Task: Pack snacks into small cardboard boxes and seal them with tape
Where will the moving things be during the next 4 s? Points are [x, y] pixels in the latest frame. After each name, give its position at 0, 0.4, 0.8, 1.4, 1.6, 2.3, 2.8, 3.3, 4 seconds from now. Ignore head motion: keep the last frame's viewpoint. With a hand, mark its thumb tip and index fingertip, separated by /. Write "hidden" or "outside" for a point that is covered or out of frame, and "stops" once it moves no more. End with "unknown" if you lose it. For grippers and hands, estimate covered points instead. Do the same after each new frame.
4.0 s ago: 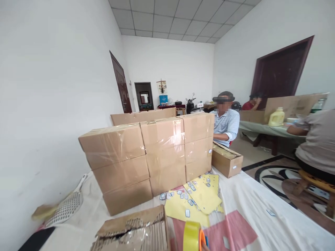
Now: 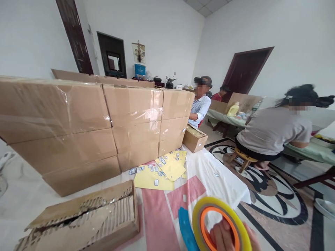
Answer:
tape dispenser with yellow roll: hidden [223, 197] [196, 192] [192, 188] stops

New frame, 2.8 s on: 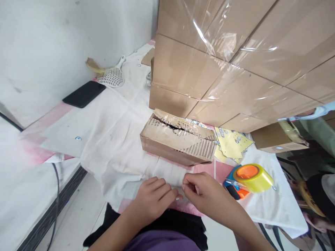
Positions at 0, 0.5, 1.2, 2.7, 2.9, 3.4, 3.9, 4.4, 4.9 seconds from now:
strip of clear tape: [180, 191] [176, 189] [171, 186] [177, 132] [184, 131] [191, 141] [192, 140] [174, 140] [176, 133]
left hand: [176, 193]/[174, 196] [177, 194]/[173, 192] [164, 180]/[170, 178] [170, 145]/[174, 131] [174, 140]/[181, 137] [183, 142]/[173, 128] [177, 142]/[162, 127] [171, 141]/[168, 132] [166, 144]/[168, 129]
right hand: [186, 186]/[191, 197] [181, 186]/[176, 186] [172, 189]/[174, 185] [183, 131]/[185, 131] [186, 132]/[183, 127] [202, 134]/[197, 137] [214, 126]/[210, 133] [182, 137]/[182, 141] [189, 123]/[190, 132]

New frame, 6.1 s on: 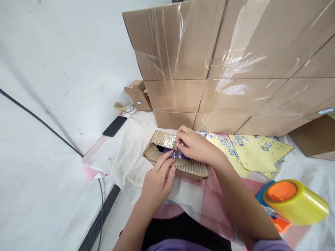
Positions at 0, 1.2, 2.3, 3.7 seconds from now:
small cardboard box with torn corrugated flaps: [177, 155] [176, 159] [187, 160] [184, 153]
strip of clear tape: [176, 150] [174, 151] [185, 150] [187, 143]
left hand: [172, 168]/[176, 161] [180, 161]/[173, 148] [187, 170]/[180, 154] [185, 166]/[187, 153]
right hand: [179, 143]/[180, 147] [175, 140]/[175, 147] [186, 136]/[184, 144] [188, 140]/[190, 141]

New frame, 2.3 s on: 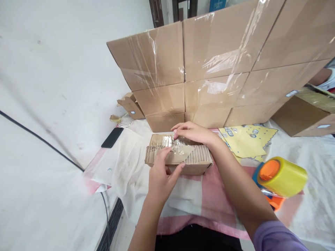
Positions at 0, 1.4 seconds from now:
small cardboard box with torn corrugated flaps: [179, 154] [176, 147]
left hand: [180, 163]/[170, 149] [178, 160]/[179, 149]
right hand: [174, 133]/[174, 140] [178, 136]/[181, 138]

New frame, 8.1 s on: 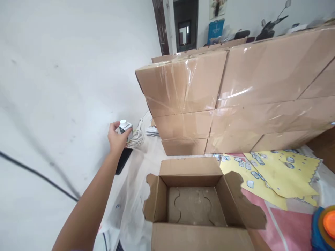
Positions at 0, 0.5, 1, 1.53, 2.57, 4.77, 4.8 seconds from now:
tape dispenser with yellow roll: [326, 229] [326, 229] [326, 229] [326, 229] [326, 229] [276, 233] [275, 233]
small cardboard box with glossy taped flaps: hidden hidden [183, 203] [179, 206] [183, 213] [181, 201] [181, 201]
green and white drink carton: [125, 131] [112, 178] [207, 206] [197, 201] [194, 208] hidden hidden
left hand: [132, 128]/[121, 124] [111, 157]/[114, 148] [204, 220]/[208, 196] [195, 212]/[194, 201] [140, 245]/[144, 222] outside outside

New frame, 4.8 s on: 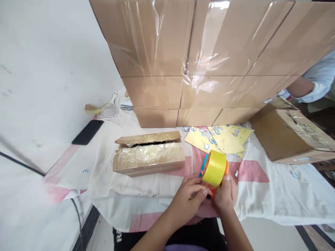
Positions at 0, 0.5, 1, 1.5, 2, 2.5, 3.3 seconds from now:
tape dispenser with yellow roll: [214, 172] [219, 173] [221, 175] [231, 186] outside [263, 190] outside
strip of clear tape: hidden hidden [208, 197] [205, 219] outside [114, 191] [147, 205]
left hand: [208, 190]/[216, 192] [202, 192]/[205, 184] [201, 202]/[204, 201] [190, 238]/[192, 237] [171, 231]/[169, 229] [108, 213]/[115, 199] [141, 219]/[142, 201]
right hand: [227, 172]/[214, 177] [233, 171]/[220, 173] [237, 170]/[230, 172] [250, 181]/[244, 183] outside [287, 175]/[273, 168] [145, 208]/[148, 212]

